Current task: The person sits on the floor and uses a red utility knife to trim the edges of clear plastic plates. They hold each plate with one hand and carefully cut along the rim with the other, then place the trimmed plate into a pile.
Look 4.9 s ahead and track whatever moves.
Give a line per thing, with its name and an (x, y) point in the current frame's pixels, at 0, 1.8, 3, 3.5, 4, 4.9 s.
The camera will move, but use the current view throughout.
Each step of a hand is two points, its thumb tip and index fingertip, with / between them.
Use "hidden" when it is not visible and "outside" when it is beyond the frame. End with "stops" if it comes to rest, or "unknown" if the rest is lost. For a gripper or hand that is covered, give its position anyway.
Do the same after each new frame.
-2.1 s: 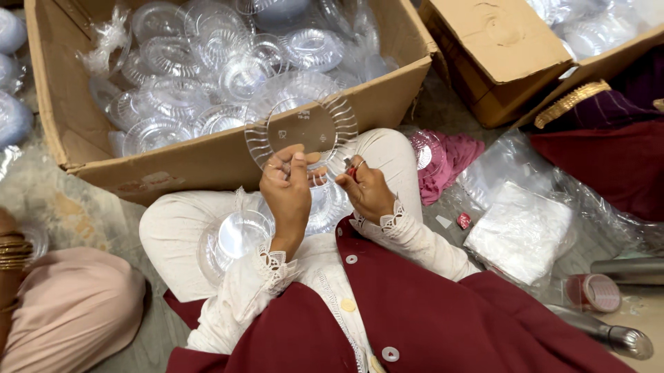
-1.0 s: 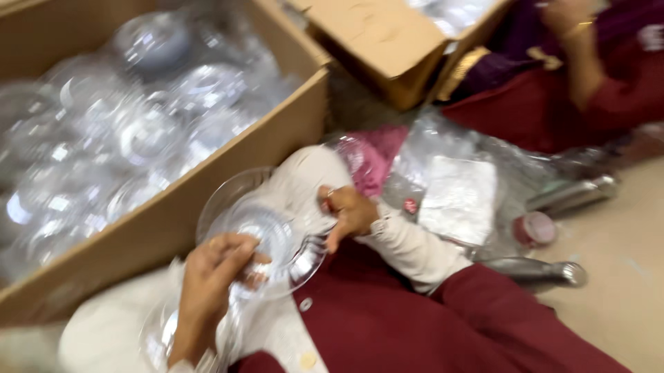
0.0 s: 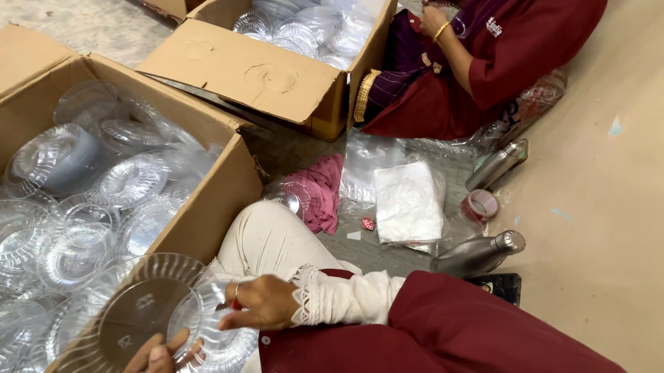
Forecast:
red utility knife: (234, 304) hidden (249, 266) (244, 276) (242, 299) (256, 271)
clear plastic plate: (154, 316) (230, 317) (219, 324) stops
clear plastic plate: hidden outside (168, 360) outside outside outside
left hand: (153, 339)/(156, 323) outside outside/(185, 365) outside/(182, 364) outside outside
right hand: (231, 339)/(237, 312) (241, 280)/(240, 270) (234, 287)/(234, 283) (251, 323)/(233, 279) (248, 334)/(246, 295) (257, 312)/(256, 274)

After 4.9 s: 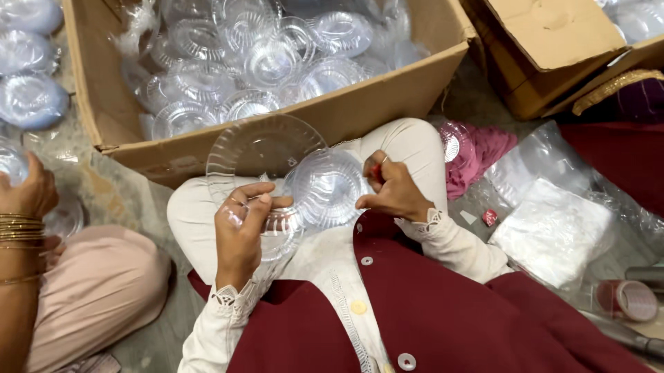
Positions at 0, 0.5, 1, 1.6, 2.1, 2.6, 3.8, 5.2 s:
red utility knife: (377, 173) (359, 176) (335, 204) (400, 148) (343, 158) (398, 154) (445, 140) (389, 122)
clear plastic plate: (268, 172) (284, 172) (273, 159) (328, 190) stops
clear plastic plate: (265, 226) (265, 226) (265, 226) (265, 226) (262, 218) (339, 144) (383, 113) (323, 156)
clear plastic plate: hidden hidden hidden hidden (261, 212) (292, 221) (262, 202) (255, 216)
left hand: (265, 198)/(271, 189) (282, 197)/(286, 191) (277, 185)/(278, 176) (246, 218)/(214, 205) (225, 220)/(224, 220) (267, 224)/(263, 204) (216, 198)/(231, 189) (288, 162)/(305, 160)
right hand: (355, 203)/(373, 176) (346, 211)/(359, 181) (323, 213)/(336, 204) (383, 155)/(395, 144) (327, 172)/(326, 163) (376, 154)/(379, 154) (429, 125)/(425, 129) (374, 124)/(374, 121)

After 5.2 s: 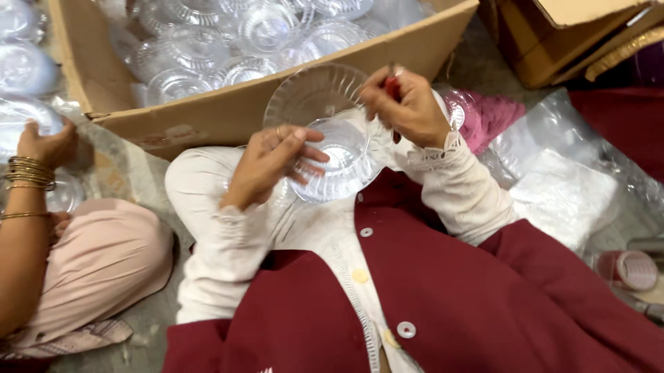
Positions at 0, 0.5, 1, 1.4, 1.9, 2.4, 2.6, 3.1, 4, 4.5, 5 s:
red utility knife: (392, 89) (383, 138) (377, 141) (366, 142) (370, 136) (360, 137) (356, 141) (370, 123) (374, 136) (371, 132) (368, 135)
clear plastic plate: (323, 122) (317, 98) (314, 86) (306, 91) (307, 102) (298, 100) (297, 100) (298, 99) (306, 105) (306, 102) (302, 107)
left hand: (287, 132)/(305, 130) (294, 131)/(307, 127) (298, 124)/(310, 117) (296, 126)/(308, 114) (301, 136)/(309, 122) (298, 137)/(303, 120) (299, 136)/(302, 119) (307, 129)/(311, 113) (290, 131)/(299, 125) (295, 129)/(303, 121) (291, 134)/(299, 124)
right hand: (377, 91)/(376, 88) (355, 176)/(376, 133) (353, 166)/(374, 142) (346, 155)/(363, 142) (344, 160)/(369, 138) (336, 159)/(360, 140) (333, 157)/(356, 141) (350, 122)/(353, 124) (359, 162)/(370, 136) (355, 155)/(370, 131) (352, 156)/(368, 138)

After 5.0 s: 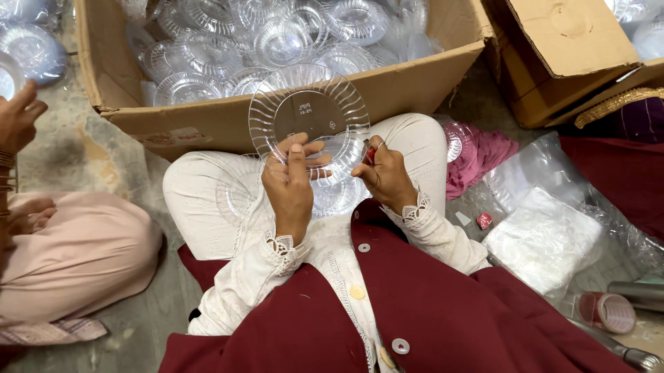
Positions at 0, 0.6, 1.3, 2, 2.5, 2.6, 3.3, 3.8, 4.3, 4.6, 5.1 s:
red utility knife: (369, 155) (364, 154) (356, 156) (343, 167) (413, 148) (415, 151) (396, 142) (361, 134) (395, 148) (375, 170) (370, 193)
clear plastic plate: (309, 122) (307, 120) (303, 119) (298, 115) (346, 133) (346, 137) (328, 176) stops
clear plastic plate: (252, 193) (252, 193) (252, 193) (252, 193) (252, 193) (252, 193) (242, 186) (292, 126) (306, 192) (311, 222) (311, 239)
left hand: (296, 147)/(304, 138) (297, 144)/(304, 134) (298, 144)/(301, 132) (297, 143)/(299, 130) (294, 149)/(306, 143) (292, 152)/(306, 150) (216, 180)/(211, 186) (252, 163)/(259, 151) (285, 196)/(294, 189) (287, 211)/(307, 187) (292, 218)/(315, 203)
right hand: (352, 174)/(369, 158) (345, 171)/(364, 154) (337, 167)/(357, 154) (332, 167)/(341, 167) (391, 143)/(390, 148) (391, 148)/(391, 152) (374, 149)/(387, 138) (338, 134)/(340, 138) (389, 161)/(381, 141) (378, 221)/(368, 175) (387, 241)/(377, 197)

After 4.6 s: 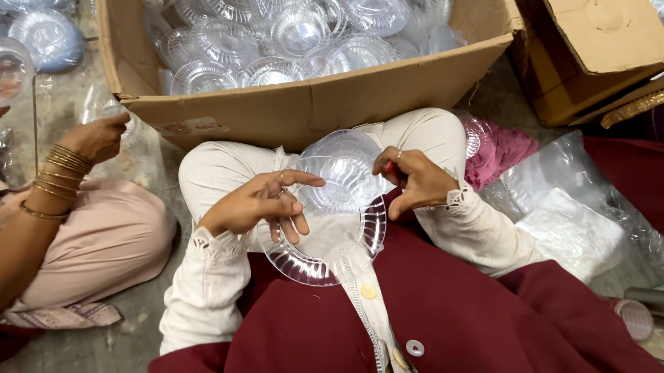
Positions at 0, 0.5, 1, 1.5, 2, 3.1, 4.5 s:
red utility knife: (389, 167) (382, 190) (391, 194) (373, 198) (369, 205) (366, 209) (371, 171)
clear plastic plate: (323, 220) (323, 237) (326, 235) (314, 235) (311, 236) (308, 235) (313, 173)
left hand: (299, 206)/(319, 182) (303, 213)/(326, 198) (301, 214)/(320, 197) (294, 210)/(312, 195) (289, 212)/(307, 198) (284, 209)/(300, 194) (287, 171)/(290, 149)
right hand: (390, 220)/(381, 171) (398, 240)/(389, 195) (394, 250)/(393, 200) (375, 241)/(378, 201) (366, 240)/(371, 210) (370, 230)/(368, 212) (360, 205)/(370, 177)

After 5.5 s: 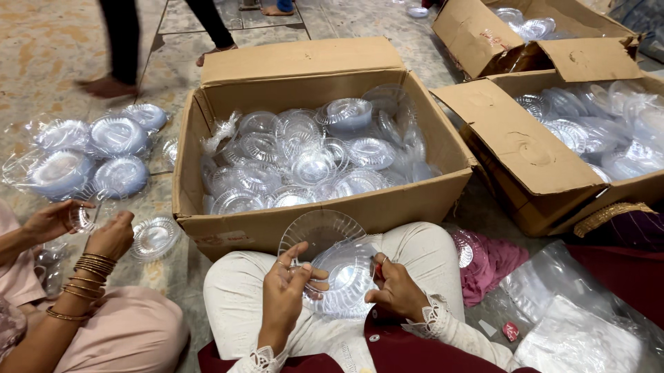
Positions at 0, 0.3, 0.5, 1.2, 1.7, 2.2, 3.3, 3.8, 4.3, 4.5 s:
red utility knife: (378, 270) (375, 273) (374, 269) (370, 267) (364, 268) (379, 257) (368, 260) (389, 249) (379, 254) (379, 253)
clear plastic plate: (326, 259) (325, 252) (325, 251) (324, 240) (323, 237) (330, 225) (324, 226) (326, 237) (323, 241) (323, 242)
left hand: (307, 264)/(305, 246) (309, 262)/(304, 243) (309, 260)/(304, 241) (313, 254)/(307, 239) (317, 252)/(307, 239) (323, 248)/(321, 238) (328, 250)/(323, 241) (311, 248)/(319, 243) (312, 255)/(321, 252) (311, 256)/(320, 252)
right hand: (366, 294)/(373, 268) (359, 290)/(370, 272) (355, 289)/(373, 272) (354, 275)/(367, 263) (354, 268)/(362, 269) (359, 271)/(379, 259) (352, 261)/(364, 260) (377, 252)/(382, 254) (370, 279)/(380, 256) (370, 277)/(379, 258)

